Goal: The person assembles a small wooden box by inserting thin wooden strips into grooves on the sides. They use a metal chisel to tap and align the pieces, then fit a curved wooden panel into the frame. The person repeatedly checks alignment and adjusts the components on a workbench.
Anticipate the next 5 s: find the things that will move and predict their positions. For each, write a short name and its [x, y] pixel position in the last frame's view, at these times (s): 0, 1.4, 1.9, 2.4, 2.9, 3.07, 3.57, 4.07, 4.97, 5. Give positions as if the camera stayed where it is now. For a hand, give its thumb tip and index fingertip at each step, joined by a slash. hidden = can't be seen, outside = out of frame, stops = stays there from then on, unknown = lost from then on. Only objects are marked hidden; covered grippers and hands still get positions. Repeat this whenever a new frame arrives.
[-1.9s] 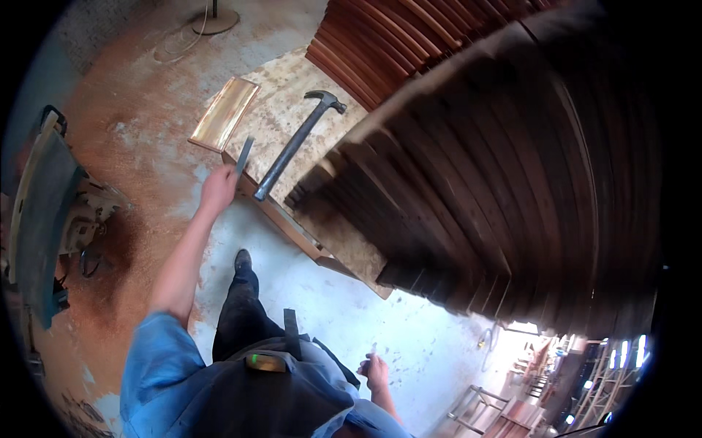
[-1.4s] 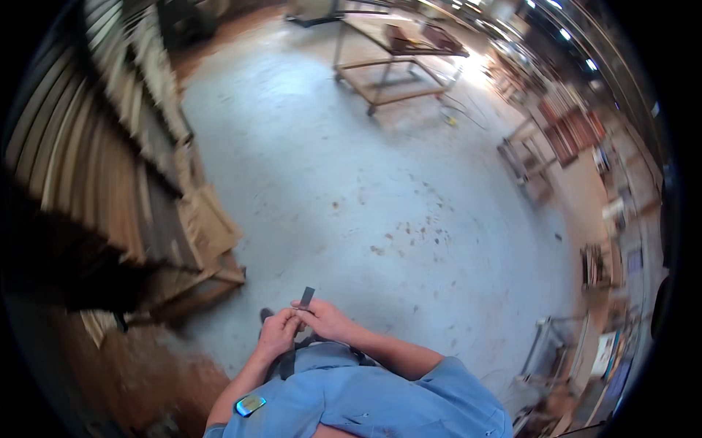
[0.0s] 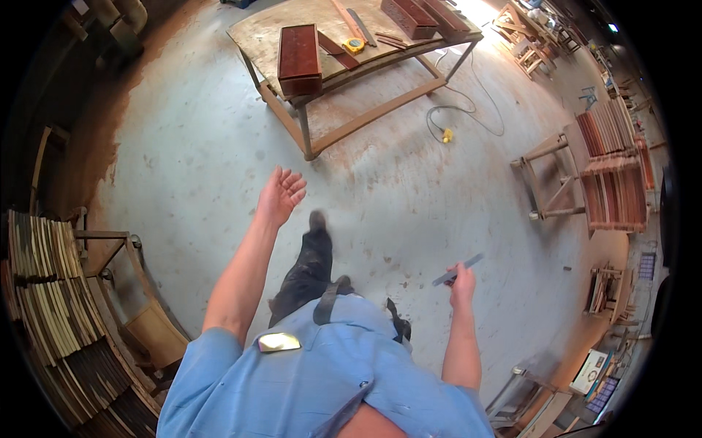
flat steel ruler: [457, 269] [427, 62] [391, 19] outside outside [335, 1] [337, 7] [317, 7] stops
glossy red-brown wooden box: [299, 58] [290, 45] [291, 35] [288, 30] [294, 47] stops
left hand: [276, 167]/[291, 171] [279, 51]/[285, 54] [281, 30]/[280, 36] [273, 23]/[267, 29] [274, 37]/[272, 43] [278, 37]/[277, 41] [283, 32]/[280, 41] stops
right hand: [461, 261]/[455, 264] [426, 54]/[422, 59] [390, 14]/[386, 14] outside outside outside [337, 6]/[329, 9] [327, 3]/[324, 7] [313, 7]/[315, 13] [313, 7]/[315, 13]

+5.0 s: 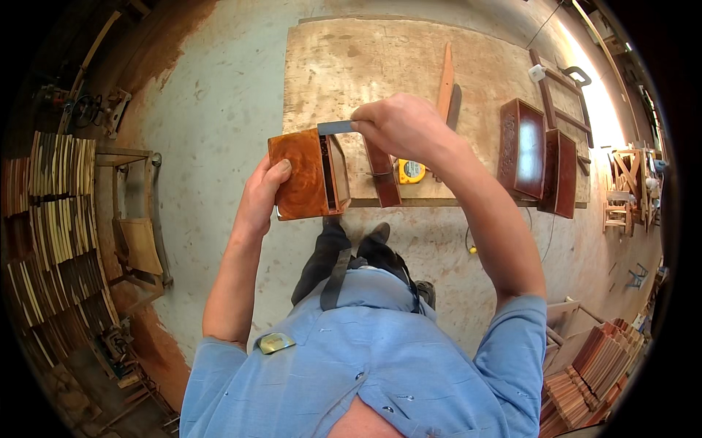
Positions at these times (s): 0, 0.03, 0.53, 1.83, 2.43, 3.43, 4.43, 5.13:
flat steel ruler: [360, 126] [360, 126] [359, 126] [367, 195] [366, 197] [366, 198] [366, 199] [413, 174]
right hand: [360, 123]/[364, 127] [360, 123]/[364, 127] [360, 123]/[365, 125] [373, 194]/[376, 194] [372, 197]/[379, 197] [374, 199]/[377, 199] [371, 199]/[377, 201] [416, 177]/[413, 176]

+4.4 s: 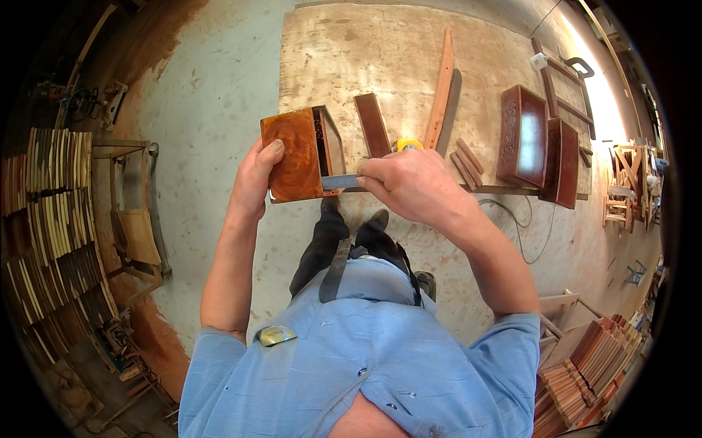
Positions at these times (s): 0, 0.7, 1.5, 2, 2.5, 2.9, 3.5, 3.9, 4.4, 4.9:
flat steel ruler: [363, 181] [412, 156] [394, 219] [409, 228] [447, 228] [459, 237] [453, 233] [461, 238] [489, 225] [540, 202]
glossy red-brown wooden box: [302, 154] [303, 155] [300, 159] [295, 155] [291, 155] [300, 153] [302, 156] [302, 136] [300, 136] [295, 140]
left hand: [278, 143]/[290, 130] [278, 143]/[288, 131] [265, 148]/[276, 145] [244, 156]/[254, 148] [214, 173]/[221, 159] [246, 155]/[259, 141] [275, 166]/[278, 143] [265, 143]/[276, 125] [249, 140]/[260, 131] [232, 208]/[209, 200]
right hand: [367, 181]/[374, 183] [415, 159]/[412, 158] [398, 226]/[396, 218] [411, 232]/[410, 228] [446, 230]/[445, 227] [457, 237]/[454, 236] [451, 236]/[448, 237] [460, 240]/[457, 240] [488, 227]/[484, 228] [539, 203]/[533, 201]

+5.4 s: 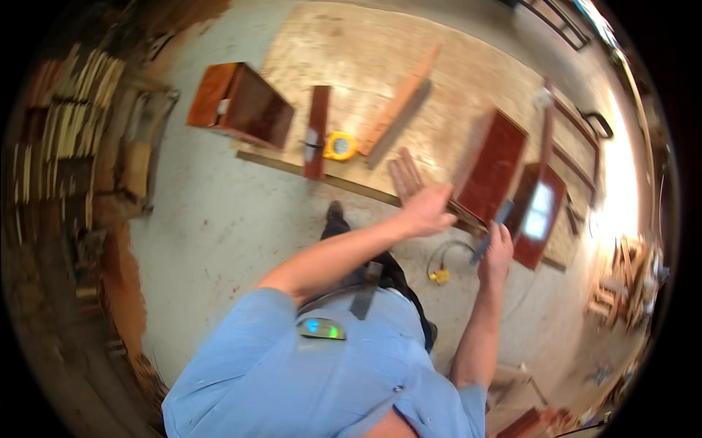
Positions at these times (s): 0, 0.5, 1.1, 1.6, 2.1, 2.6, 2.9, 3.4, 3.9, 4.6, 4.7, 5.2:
flat steel ruler: [491, 232] [495, 228] [487, 258] [523, 241] [518, 239] [538, 226] [543, 205] [543, 200] [545, 202] [516, 246] stops
dull carved wooden box: [489, 164] [491, 165] [493, 192] [509, 191] [502, 183] [495, 190] [497, 190] [501, 194] [505, 196] stops
left hand: [451, 216]/[446, 197] [467, 212]/[461, 173] [491, 208]/[492, 166] [500, 191]/[495, 161] [490, 187]/[488, 153] [482, 198]/[475, 170] [483, 198]/[476, 173] [488, 201]/[478, 174] [492, 201]/[480, 176] [485, 199]/[473, 169] stops
right hand: [493, 224]/[489, 221] [498, 218]/[493, 216] [502, 238]/[492, 229] [531, 229]/[523, 229] [525, 228]/[515, 217] [538, 228]/[530, 221] [547, 207]/[544, 209] [547, 200]/[544, 202] [548, 203]/[545, 205] [519, 249]/[518, 255] stops

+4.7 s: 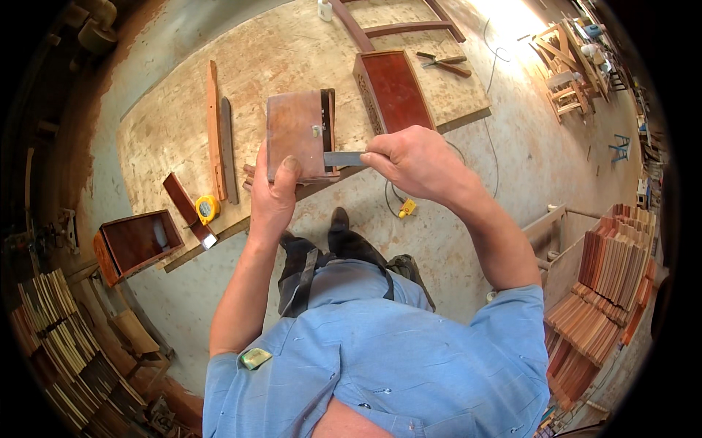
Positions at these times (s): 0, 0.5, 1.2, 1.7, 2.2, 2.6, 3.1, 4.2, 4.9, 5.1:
flat steel ruler: [366, 159] [365, 159] [450, 129] [443, 143] [432, 146] [441, 148] [430, 187] [453, 113] stops
dull carved wooden box: [302, 136] [301, 136] [297, 122] [289, 98] [282, 99] stops
glossy amber-sided wooden box: [394, 101] [394, 101] [394, 101] [394, 101] [394, 101] [396, 110] [387, 140] [384, 128] stops
left hand: [292, 157]/[280, 137] [291, 156]/[281, 137] [277, 146]/[264, 124] [246, 115]/[253, 115] [378, 179]/[371, 149] [386, 167]/[370, 130] [383, 125]/[374, 95] [390, 106]/[381, 73] stops
right hand: [368, 159]/[382, 161] [367, 159]/[382, 162] [446, 129]/[443, 137] [440, 133]/[434, 139] [430, 138]/[423, 138] [437, 139]/[429, 143] [430, 175]/[415, 169] [455, 111]/[455, 116] stops

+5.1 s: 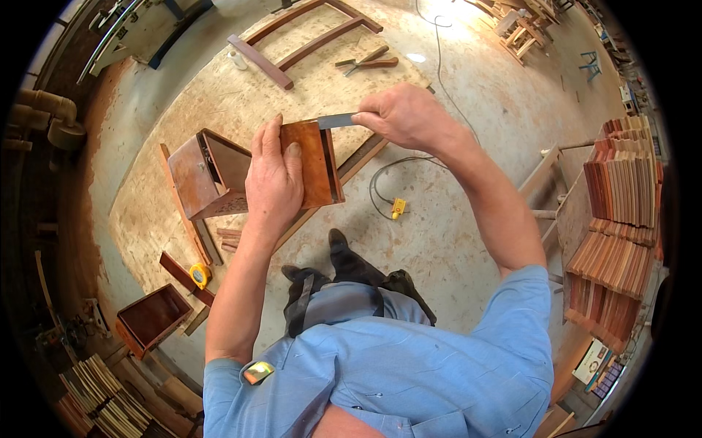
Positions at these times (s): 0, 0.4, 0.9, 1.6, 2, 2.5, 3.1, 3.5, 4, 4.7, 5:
flat steel ruler: [359, 119] [360, 127] [365, 165] [363, 164] [363, 164] [364, 164] [362, 185] [358, 163] [367, 160] [379, 179] [365, 225]
glossy amber-sided wooden box: [306, 163] [304, 158] [302, 149] [302, 149] [303, 149] [302, 149] [304, 146] [311, 125] [312, 115] [321, 120] [321, 120]
left hand: [293, 146]/[277, 117] [292, 141]/[276, 113] [289, 131]/[272, 106] [289, 130]/[272, 105] [289, 129]/[272, 105] [288, 131]/[270, 106] [282, 126]/[256, 111] [286, 128]/[267, 128] [291, 146]/[266, 141] [263, 267]/[266, 265] [255, 250]/[258, 254]
right hand: [356, 117]/[369, 121] [361, 125]/[372, 128] [367, 164]/[377, 165] [367, 164]/[378, 164] [365, 164]/[377, 166] [367, 159]/[376, 160] [349, 164]/[338, 170] [345, 141]/[336, 155] [350, 136]/[346, 147] [365, 164]/[365, 175] [351, 218]/[352, 224]

